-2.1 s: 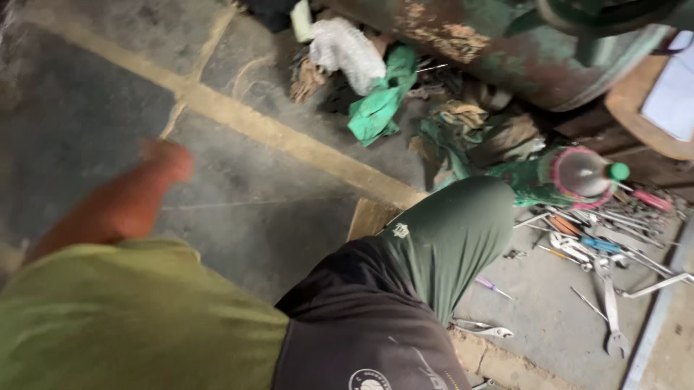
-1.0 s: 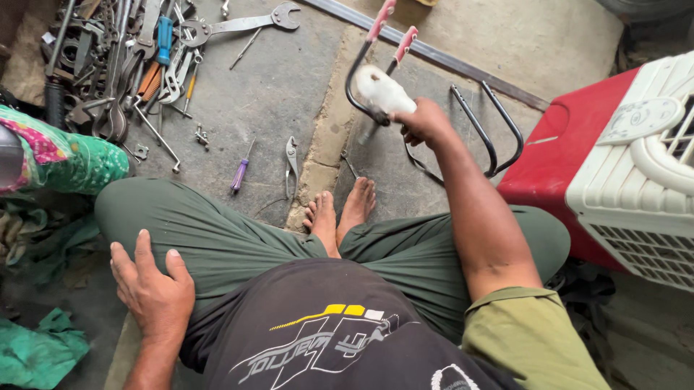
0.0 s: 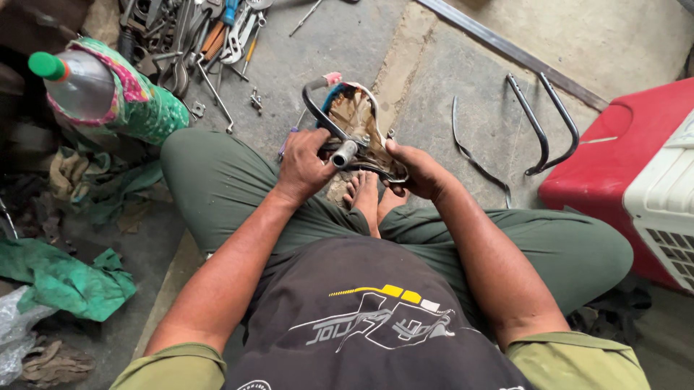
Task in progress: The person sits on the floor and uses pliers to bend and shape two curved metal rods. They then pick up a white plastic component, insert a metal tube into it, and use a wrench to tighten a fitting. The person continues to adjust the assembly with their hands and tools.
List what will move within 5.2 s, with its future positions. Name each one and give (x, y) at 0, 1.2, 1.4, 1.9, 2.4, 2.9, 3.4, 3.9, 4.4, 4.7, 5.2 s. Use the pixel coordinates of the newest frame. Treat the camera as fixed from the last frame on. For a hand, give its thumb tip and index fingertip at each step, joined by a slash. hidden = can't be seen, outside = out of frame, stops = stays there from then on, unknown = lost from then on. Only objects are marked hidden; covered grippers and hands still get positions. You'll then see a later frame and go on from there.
white bicycle saddle with metal post: (358, 128) (353, 117) (354, 117) (353, 116) (348, 133) (351, 140) (332, 104) (306, 100) (305, 104) (315, 116) (341, 123)
black U-shaped bracket with pink ends: (318, 112) (295, 107) (297, 106) (293, 107) (310, 117) (312, 125) (307, 145) (311, 158) (315, 158) (322, 161) (283, 105)
left hand: (350, 154)/(331, 143) (336, 157)/(344, 143) (337, 156)/(346, 142) (337, 159)/(346, 148) (330, 157)/(333, 148) (338, 154)/(330, 145) (300, 128)/(294, 125) (282, 118)/(278, 123) (285, 118)/(279, 128) (293, 122)/(281, 123) (309, 135)/(302, 119)
right hand: (391, 140)/(380, 162) (391, 150)/(383, 124) (389, 152)/(381, 125) (393, 151)/(384, 125) (388, 146)/(377, 144) (388, 141)/(378, 160) (408, 119)/(388, 113) (388, 155)/(380, 150) (386, 159)/(379, 152) (378, 167)/(370, 158) (403, 149)/(398, 140)

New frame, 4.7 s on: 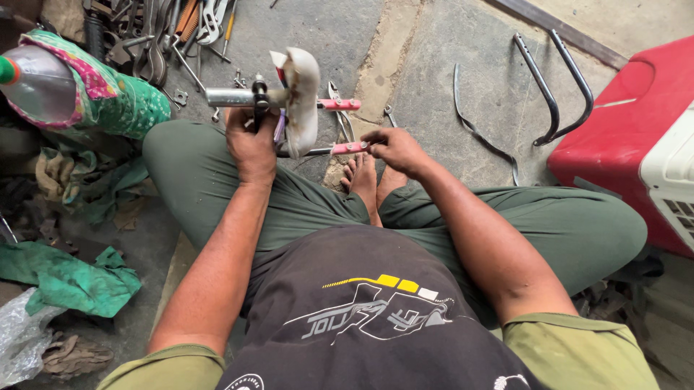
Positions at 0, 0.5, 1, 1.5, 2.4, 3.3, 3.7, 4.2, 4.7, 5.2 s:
white bicycle saddle with metal post: (299, 100) (327, 106) (337, 91) (345, 90) (320, 93) (301, 85) (333, 101) (368, 138) (342, 126) (347, 126)
black U-shaped bracket with pink ends: (312, 146) (263, 91) (276, 79) (275, 70) (274, 52) hidden hidden hidden hidden hidden
small silver spanner: (390, 116) (393, 114) (400, 107) (391, 91) (369, 85) stops
long silver ring wrench: hidden hidden hidden hidden hidden outside (368, 6) (393, 130) (367, 123) (373, 98)
left hand: (276, 107)/(263, 109) (294, 121)/(284, 104) (338, 118)/(300, 82) (352, 116)/(325, 89) (321, 125)/(305, 95) (307, 110)/(284, 79) (329, 121)/(313, 88) (362, 159)/(355, 122) (337, 141)/(322, 110) (338, 146)/(329, 110)
right hand: (373, 149)/(364, 139) (400, 127)/(395, 117) (399, 115)/(406, 100) (381, 103)/(388, 93) (277, 13)/(276, 5) outside (393, 61)/(392, 65) (428, 135)/(431, 137) (411, 141)/(412, 136) (382, 85)/(385, 79)

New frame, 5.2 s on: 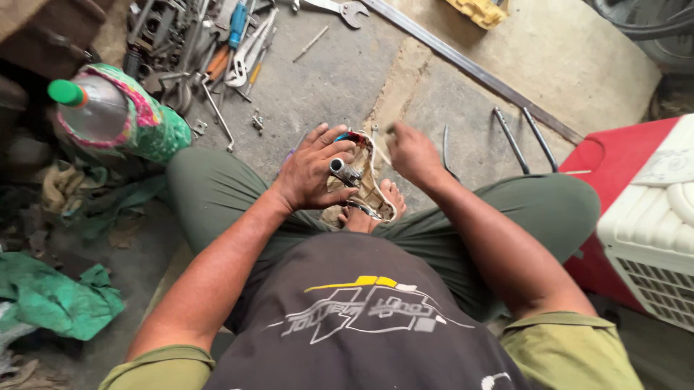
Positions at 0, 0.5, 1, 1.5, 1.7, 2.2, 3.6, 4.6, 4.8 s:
white bicycle saddle with metal post: (363, 175) (352, 189) (342, 195) (346, 202) (344, 203) (341, 204) (337, 203) stops
black U-shaped bracket with pink ends: hidden hidden (311, 147) (324, 151) stops
long silver ring wrench: (382, 152) (359, 138) stops
left hand: (353, 192)/(348, 160) (344, 189)/(349, 144) (337, 184)/(325, 169) (340, 192)/(332, 186) (338, 193)/(331, 187) (332, 182)/(330, 182) (327, 176)/(324, 170) (324, 183)/(323, 173) (327, 177)/(324, 173)
right hand: (391, 142)/(393, 138) (358, 177)/(358, 171) (355, 173)/(355, 169) (359, 189)/(357, 181) (362, 195)/(362, 187) (358, 190)/(361, 184) (350, 192)/(355, 183) stops

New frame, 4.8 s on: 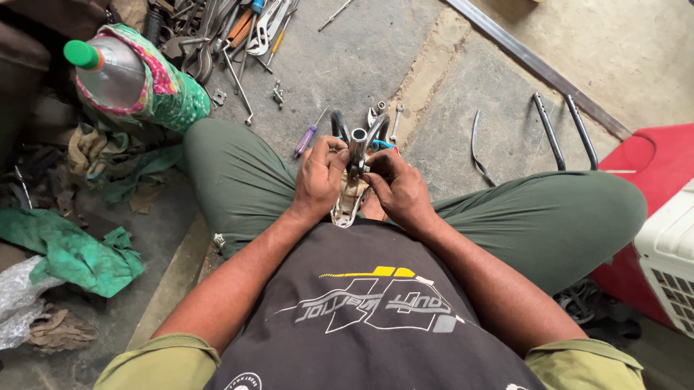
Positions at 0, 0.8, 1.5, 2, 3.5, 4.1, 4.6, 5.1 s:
black U-shaped bracket with pink ends: (342, 127) (340, 129) (336, 131) (334, 130) (336, 127) (368, 152) stops
small metal bolt with nut: (363, 170) (359, 168) (357, 171) (354, 171) (302, 131) (376, 134) (370, 138) (370, 138)
left hand: (344, 157)/(342, 153) (339, 155)/(336, 150) (337, 158)/(337, 154) (336, 154)/(335, 153) (300, 138)/(302, 130) (366, 137)/(370, 134) stops
right hand: (365, 176)/(370, 164) (364, 176)/(369, 163) (362, 177)/(367, 165) (360, 176)/(366, 164) (359, 179)/(363, 165) (388, 137)/(393, 126) (379, 137)/(383, 140) (377, 131)/(378, 149)

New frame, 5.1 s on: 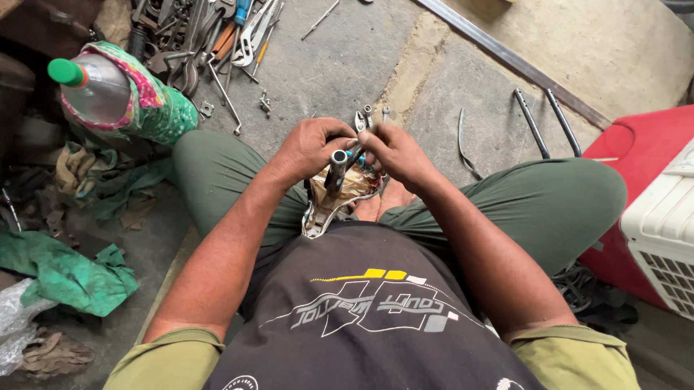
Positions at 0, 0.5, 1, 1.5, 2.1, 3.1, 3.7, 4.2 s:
white bicycle saddle with metal post: (334, 188) (342, 187) (338, 168) (355, 165) (356, 172) (343, 166) (359, 184) (370, 193)
black U-shaped bracket with pink ends: (354, 157) (366, 141) (314, 187) (314, 147) (328, 188) (339, 175) (352, 194) (356, 210)
silver slip-joint pliers: (360, 122) (360, 122) (363, 119) (398, 56) (445, 105) (371, 176) (384, 188) (393, 188)
small metal bolt with nut: (357, 142) (385, 130) (409, 120) stops
left hand: (350, 144)/(354, 138) (339, 179)/(339, 154) (349, 144)/(338, 118) (336, 172)/(334, 154) (334, 172)/(334, 166) (325, 173)/(324, 165) (339, 196)/(338, 191) (348, 203)/(347, 197)
right hand: (363, 135)/(366, 152) (405, 112)/(417, 108) (353, 136)/(366, 130) (403, 74)/(405, 60) (439, 120)/(419, 100) (400, 166)/(389, 140) (410, 186)/(410, 173) (424, 180)/(417, 168)

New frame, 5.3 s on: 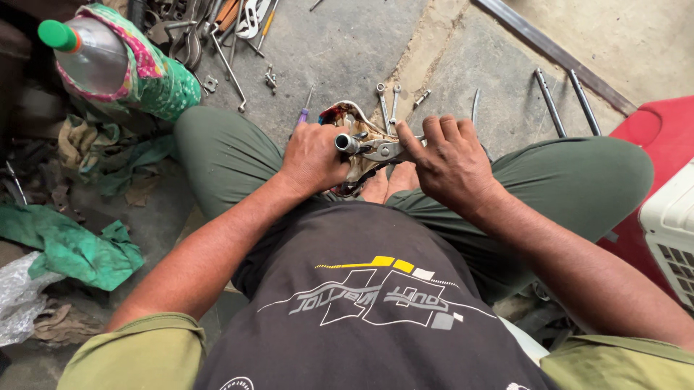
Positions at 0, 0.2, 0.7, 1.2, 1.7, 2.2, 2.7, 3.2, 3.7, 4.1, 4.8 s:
white bicycle saddle with metal post: (354, 143) (356, 146) (354, 134) (353, 112) (353, 112) (353, 112) (353, 112) (350, 106) (360, 107) (349, 116) (343, 116)
black U-shaped bracket with pink ends: (356, 149) (360, 153) (359, 160) (332, 147) (301, 157) (280, 129) (375, 106) (453, 38) (463, 47) (471, 67) (481, 68)
silver slip-joint pliers: (393, 151) (397, 159) (394, 160) (443, 89) (427, 107) (431, 126) stops
left hand: (345, 156)/(340, 148) (351, 156)/(344, 153) (344, 154)/(339, 149) (338, 140)/(331, 126) (309, 125)/(285, 124) (277, 120)/(254, 141) (340, 138)/(326, 111) (347, 152)/(344, 126) (364, 106)/(359, 94) (338, 105)/(335, 103) (344, 117)/(334, 110)
right hand: (418, 155)/(404, 123) (419, 157)/(419, 138) (415, 159)/(421, 152) (456, 107)/(459, 100) (445, 111)/(441, 105) (393, 63)/(391, 81) (468, 45)/(472, 40) (490, 28)/(502, 27) (499, 62)/(525, 44) (496, 98)/(526, 93) (409, 104)/(412, 93)

